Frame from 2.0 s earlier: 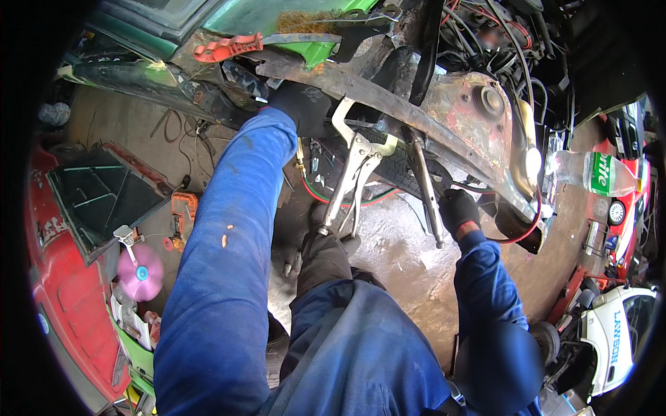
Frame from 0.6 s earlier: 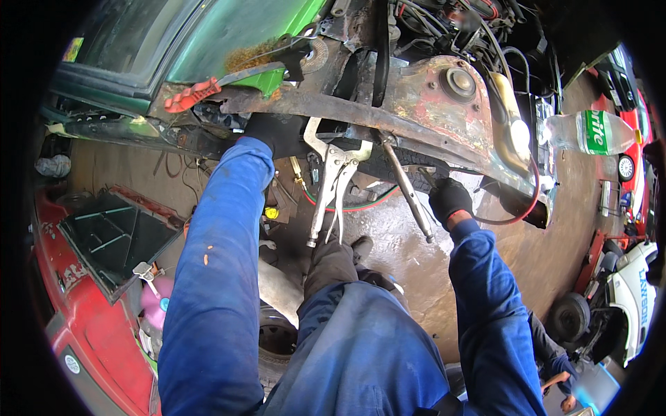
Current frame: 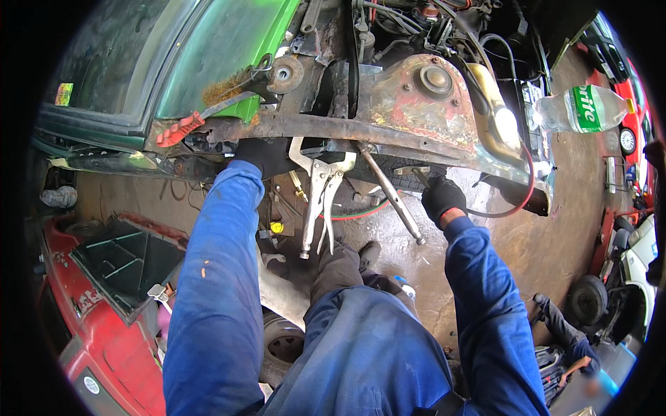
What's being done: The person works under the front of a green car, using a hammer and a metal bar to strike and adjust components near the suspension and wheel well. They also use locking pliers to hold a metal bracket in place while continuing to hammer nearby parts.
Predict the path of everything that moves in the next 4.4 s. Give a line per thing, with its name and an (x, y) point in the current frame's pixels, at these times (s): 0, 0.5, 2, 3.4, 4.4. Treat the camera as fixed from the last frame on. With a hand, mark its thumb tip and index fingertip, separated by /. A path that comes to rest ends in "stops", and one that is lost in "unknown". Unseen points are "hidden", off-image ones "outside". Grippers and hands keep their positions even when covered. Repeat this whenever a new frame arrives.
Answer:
left hand: (300, 163)/(292, 130) (299, 162)/(294, 130) (306, 155)/(291, 140) (301, 160)/(283, 131) (293, 173)/(292, 160)
right hand: (429, 189)/(433, 189) (428, 190)/(433, 190) (440, 179)/(442, 180) (431, 189)/(436, 191) (428, 182)/(427, 172)

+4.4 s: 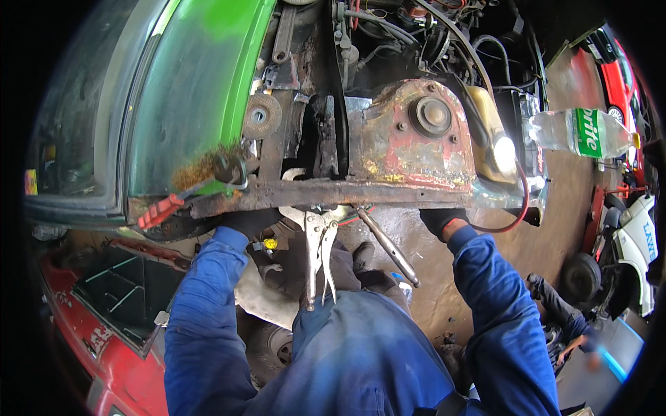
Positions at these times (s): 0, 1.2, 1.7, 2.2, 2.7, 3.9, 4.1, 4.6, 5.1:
right hand: (420, 200)/(418, 188) (417, 222)/(416, 216) (417, 223)/(418, 219) (414, 222)/(413, 215) (414, 221)/(412, 214) (413, 219)/(411, 212) (413, 219)/(412, 213) (415, 218)/(414, 212) (417, 216)/(420, 211)

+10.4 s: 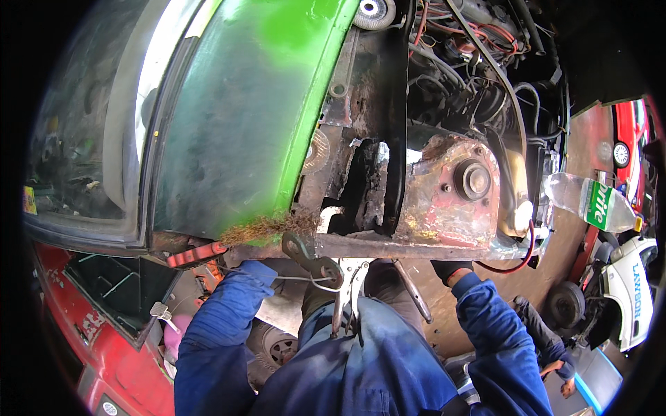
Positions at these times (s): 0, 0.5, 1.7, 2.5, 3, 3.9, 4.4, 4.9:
hammer with ribbed steel handle: hidden hidden hidden (456, 295) (489, 258) (497, 264) stops
left hand: (311, 244)/(308, 227) (311, 249)/(308, 233) (306, 221)/(304, 207) (288, 284)/(270, 267) (314, 304)/(302, 295) (339, 313)/(326, 300) (347, 324)/(343, 312) (353, 314)/(349, 303)
right hand: (431, 243)/(433, 239) (428, 256)/(434, 253) (430, 237)/(431, 230) (464, 314)/(464, 302) (490, 291)/(499, 276) (481, 304)/(512, 295) (427, 335)/(432, 322) (405, 301)/(407, 283)

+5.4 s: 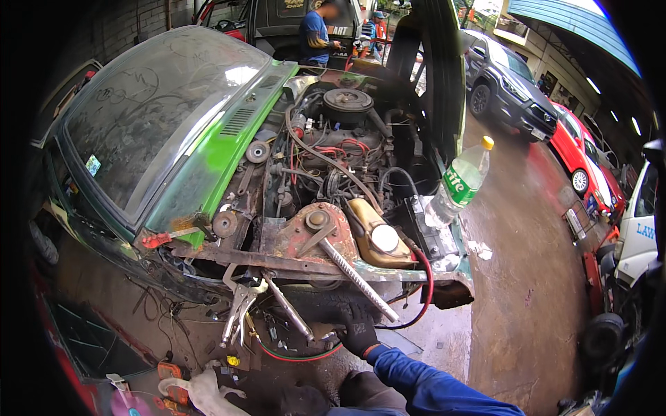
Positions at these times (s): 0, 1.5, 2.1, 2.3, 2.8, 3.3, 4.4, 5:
left hand: (282, 396)/(277, 389) (194, 270)/(187, 263) (198, 269)/(185, 262) (211, 275)/(189, 262) (247, 266)/(219, 253) (253, 264)/(218, 257) (233, 283)/(214, 261) (239, 285)/(214, 262)
right hand: (337, 331)/(343, 309) (326, 319)/(333, 299) (325, 318)/(333, 298) (325, 318)/(332, 297) (325, 317)/(333, 297) (328, 316)/(334, 298) (392, 291)/(390, 280) (383, 265)/(382, 249)

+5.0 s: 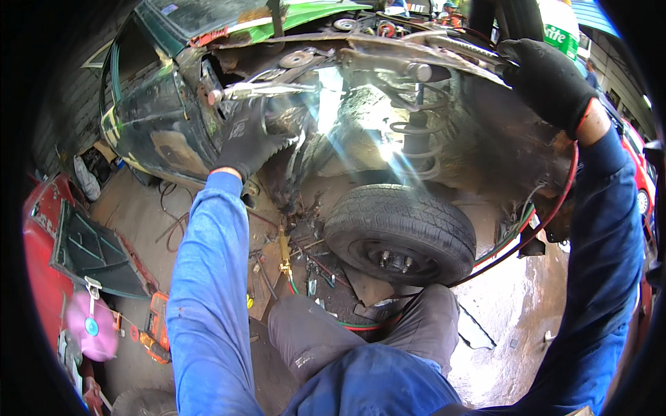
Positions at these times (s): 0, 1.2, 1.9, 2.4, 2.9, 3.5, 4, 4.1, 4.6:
hammer with ribbed steel handle: (477, 52) (368, 175) (358, 148) (356, 148) (376, 186) (431, 234) (439, 223) (436, 222) (433, 218)
left hand: (289, 138)/(265, 97) (304, 143)/(274, 118) (297, 146)/(286, 127) (296, 142)/(286, 125) (274, 147)/(272, 126) (301, 138)/(278, 109) (301, 134)/(270, 108) (301, 138)/(274, 110) (300, 138)/(279, 118)
right hand: (512, 66)/(506, 51) (376, 207)/(367, 212) (364, 172)/(357, 154) (362, 174)/(355, 153) (389, 204)/(373, 194) (448, 258)/(438, 242) (466, 245)/(464, 219) (464, 245)/(461, 221) (455, 239)/(451, 214)

